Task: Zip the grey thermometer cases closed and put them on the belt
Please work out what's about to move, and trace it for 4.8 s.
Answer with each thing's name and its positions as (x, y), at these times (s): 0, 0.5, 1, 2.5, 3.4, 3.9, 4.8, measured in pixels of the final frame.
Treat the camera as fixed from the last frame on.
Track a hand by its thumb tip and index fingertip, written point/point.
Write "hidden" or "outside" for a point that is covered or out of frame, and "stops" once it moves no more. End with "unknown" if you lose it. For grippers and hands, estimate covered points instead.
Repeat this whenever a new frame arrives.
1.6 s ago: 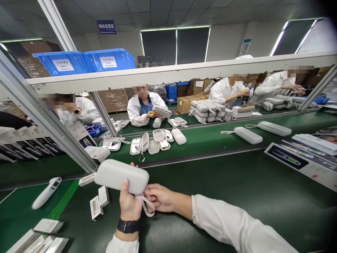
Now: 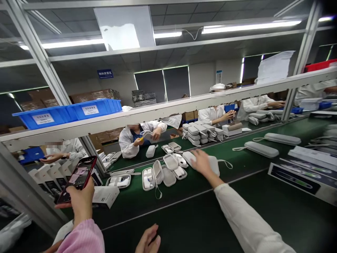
grey zip thermometer case: (175, 161) (188, 151) outside outside outside outside outside
left hand: (69, 178)/(80, 172) (74, 177)/(84, 171) (74, 185)/(80, 176) (143, 244)/(132, 225) (102, 248)/(120, 227) unknown
right hand: (192, 161)/(191, 152) (192, 150)/(189, 153) outside (151, 237)/(140, 223) outside (147, 240)/(148, 239) outside

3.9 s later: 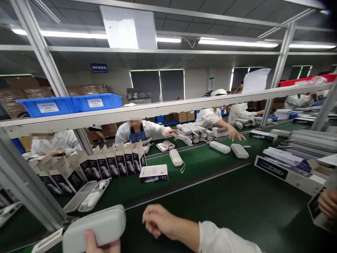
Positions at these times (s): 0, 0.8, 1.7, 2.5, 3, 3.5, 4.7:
grey zip thermometer case: (110, 226) (109, 227) (138, 219) (145, 181) (172, 173) stops
grey zip thermometer case: (87, 196) (87, 196) (87, 196) (87, 196) (100, 192) (40, 236) (74, 236)
right hand: (145, 221)/(146, 220) (141, 232)/(143, 242) unknown

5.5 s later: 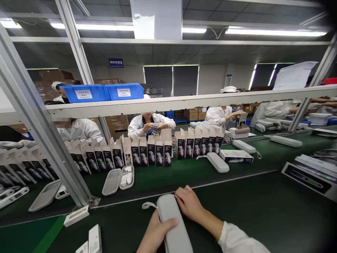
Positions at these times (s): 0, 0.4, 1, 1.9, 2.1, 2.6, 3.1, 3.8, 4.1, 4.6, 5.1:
grey zip thermometer case: (174, 223) (172, 240) (153, 178) (163, 175) stops
grey zip thermometer case: (118, 180) (118, 180) (118, 180) (131, 179) (120, 200) (91, 232) (56, 234) (112, 225) outside (149, 245) (173, 170)
left hand: (171, 215)/(167, 206) (181, 250)/(183, 234) (159, 201)/(159, 203) (158, 201)/(157, 200) (156, 198)/(155, 197) (144, 198)/(146, 193) (131, 197)/(130, 192) (140, 197)/(139, 195) (163, 225)/(165, 213) (163, 222)/(167, 209) (166, 211)/(164, 208)
right hand: (177, 197)/(178, 203) (178, 228)/(182, 237) (169, 177)/(170, 173) (158, 175)/(159, 179) (163, 187)/(167, 191) (164, 195)/(174, 195) (152, 217)/(150, 211) (165, 197)/(169, 205) (170, 194)/(178, 201) (168, 196)/(163, 211) (179, 164)/(181, 159)

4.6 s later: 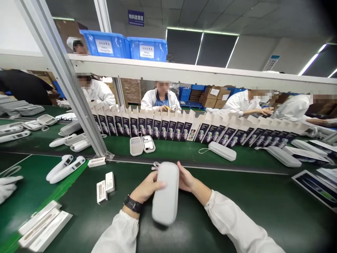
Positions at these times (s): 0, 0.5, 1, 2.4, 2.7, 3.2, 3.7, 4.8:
grey zip thermometer case: (165, 193) (183, 146) (225, 148) stops
grey zip thermometer case: (142, 145) (142, 145) (150, 143) (148, 168) (155, 169) (172, 217) (171, 175) (263, 160)
grey zip thermometer case: hidden hidden hidden (115, 141) (115, 141) (115, 141) (115, 141) (126, 143)
left hand: (165, 183)/(169, 176) (168, 177)/(166, 174) (159, 167)/(160, 169) (147, 162)/(145, 159) (154, 163)/(152, 161) (169, 217)/(172, 207) (165, 172)/(160, 165) (152, 163)/(153, 167)
right hand: (173, 166)/(165, 176) (186, 144)/(189, 140) (159, 150)/(163, 153) (161, 178)/(158, 180) (173, 168)/(170, 169) (174, 177)/(175, 183) (175, 166)/(168, 166) (130, 155)/(131, 152)

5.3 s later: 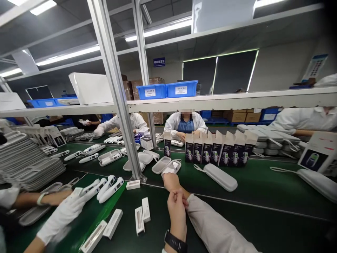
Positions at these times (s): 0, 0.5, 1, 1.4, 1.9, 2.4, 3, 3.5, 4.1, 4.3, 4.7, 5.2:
grey zip thermometer case: (166, 166) (191, 189) (191, 194) (203, 200) (210, 201) (212, 203) (252, 238) outside outside (238, 233) (251, 177) (294, 190)
grey zip thermometer case: hidden (228, 175) (228, 175) (228, 175) (228, 175) (228, 175) (228, 175) (228, 175) (228, 175) (228, 175) (228, 175) (238, 155)
left hand: (180, 188)/(181, 195) (179, 186)/(185, 187) (182, 191)/(180, 186) (192, 193)/(184, 186) (192, 194)/(184, 186) (189, 193)/(182, 185) (203, 216)/(200, 205) (200, 226)/(200, 208) outside/(224, 252) (217, 234)/(210, 215) (211, 208)/(205, 203) (212, 209)/(207, 207)
right hand: (164, 178)/(165, 178) (198, 209)/(193, 207) (196, 215)/(196, 206) (197, 206)/(195, 208) (200, 202)/(201, 203) (202, 207)/(203, 213) (211, 198)/(214, 206) (216, 193)/(224, 201) (222, 220)/(214, 224) (221, 195)/(207, 195) (243, 165)/(251, 167) (217, 163)/(218, 158)

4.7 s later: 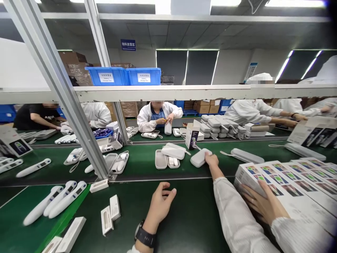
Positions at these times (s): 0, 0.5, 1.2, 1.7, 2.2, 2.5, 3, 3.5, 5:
grey zip thermometer case: (201, 157) (220, 163) stops
grey zip thermometer case: (174, 150) (183, 142) (138, 201) (149, 192) (157, 192) (166, 190) (164, 187) (148, 182) (228, 140)
left hand: (175, 189)/(171, 186) (176, 190)/(173, 189) (148, 184)/(153, 174) (150, 190)/(151, 175) (153, 192)/(156, 176) (153, 191)/(159, 176) (166, 195)/(158, 180) (143, 180)/(138, 174) (178, 191)/(177, 187)
right hand: (201, 148)/(207, 149) (183, 149)/(184, 145) (254, 208)/(242, 203) (164, 192)/(163, 192) (165, 188)/(160, 189) (175, 176)/(176, 178) (168, 189)/(169, 188) (164, 193)/(171, 195) (196, 144)/(199, 143)

